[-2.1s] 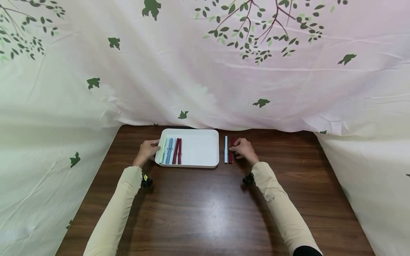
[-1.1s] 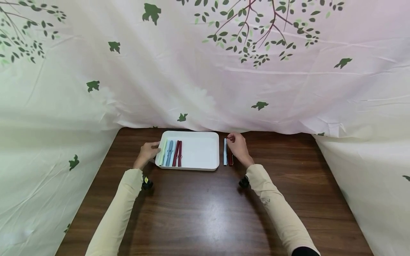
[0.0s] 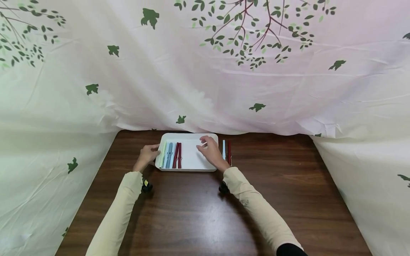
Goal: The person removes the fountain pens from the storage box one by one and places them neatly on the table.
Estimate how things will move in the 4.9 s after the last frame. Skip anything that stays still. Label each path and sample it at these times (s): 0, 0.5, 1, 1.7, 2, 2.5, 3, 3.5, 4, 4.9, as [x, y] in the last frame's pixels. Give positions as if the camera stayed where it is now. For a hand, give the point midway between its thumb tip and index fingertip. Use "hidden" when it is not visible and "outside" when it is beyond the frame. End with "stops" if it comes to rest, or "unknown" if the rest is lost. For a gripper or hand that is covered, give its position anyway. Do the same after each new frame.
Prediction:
dark red fountain pen: [179, 156] [179, 156] [180, 155] [188, 156] [190, 156] [194, 156] [197, 155] [201, 151] [205, 148] [220, 143]
right hand: [201, 143] [187, 152] [181, 156] [186, 160] [190, 159] [194, 155] [198, 151] [202, 148] [207, 148] [222, 142]

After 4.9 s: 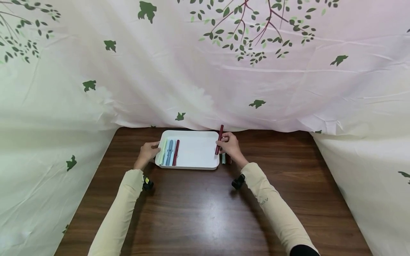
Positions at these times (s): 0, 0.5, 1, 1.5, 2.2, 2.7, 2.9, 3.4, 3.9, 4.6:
dark red fountain pen: [220, 140] [231, 143] [237, 149] stops
right hand: [222, 139] [234, 141] [239, 147] [240, 149] [240, 150] [240, 149] [240, 148] [237, 141] [233, 138] [226, 137]

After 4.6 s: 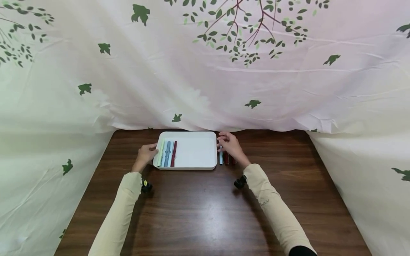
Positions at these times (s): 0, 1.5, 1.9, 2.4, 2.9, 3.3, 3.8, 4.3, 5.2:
dark red fountain pen: [174, 154] [174, 154] [174, 154] [177, 153] [178, 153] [179, 153] [184, 153] [190, 153] [193, 154]
light blue fountain pen: [170, 154] [170, 154] [170, 154] [170, 154] [174, 154] [176, 154] [180, 153] [185, 153] [185, 153]
right hand: [223, 137] [195, 148] [185, 154] [176, 158] [177, 159] [177, 161] [184, 159] [187, 152] [193, 156]

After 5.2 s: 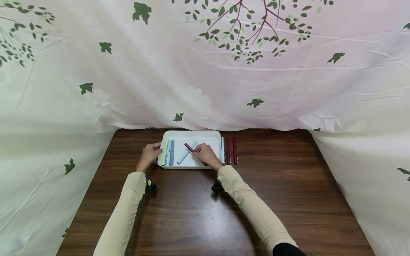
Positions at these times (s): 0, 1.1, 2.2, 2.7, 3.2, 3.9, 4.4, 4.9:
dark red fountain pen: [195, 153] [206, 149] [223, 146] [238, 146] [242, 151] stops
right hand: [194, 155] [206, 146] [224, 142] [240, 143] [246, 148] [246, 148] [246, 147] [243, 139]

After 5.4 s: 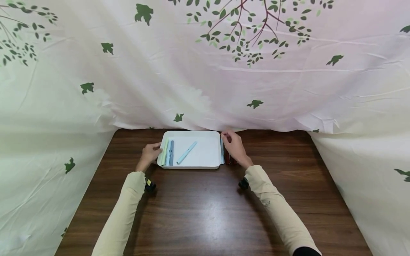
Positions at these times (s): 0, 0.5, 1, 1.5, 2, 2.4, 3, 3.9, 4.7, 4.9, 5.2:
light blue fountain pen: [186, 153] [186, 153] [186, 153] [186, 153] [187, 153] [191, 154] [194, 156] [200, 152] [200, 154] [203, 152] [206, 150]
right hand: [225, 135] [215, 135] [206, 138] [196, 146] [187, 156] [188, 158] [196, 154] [201, 154] [202, 155] [204, 153] [206, 149]

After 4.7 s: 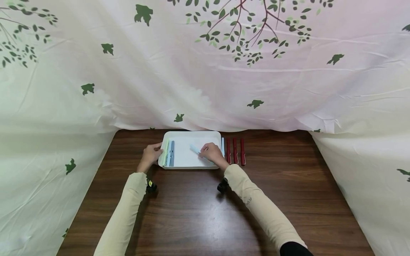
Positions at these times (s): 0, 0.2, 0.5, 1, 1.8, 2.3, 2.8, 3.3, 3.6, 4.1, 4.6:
light blue fountain pen: [201, 154] [203, 153] [206, 150] [215, 148] [232, 146] [242, 145] [249, 148] [249, 151] stops
right hand: [202, 155] [205, 153] [206, 149] [215, 145] [233, 146] [245, 144] [252, 146] [252, 150] stops

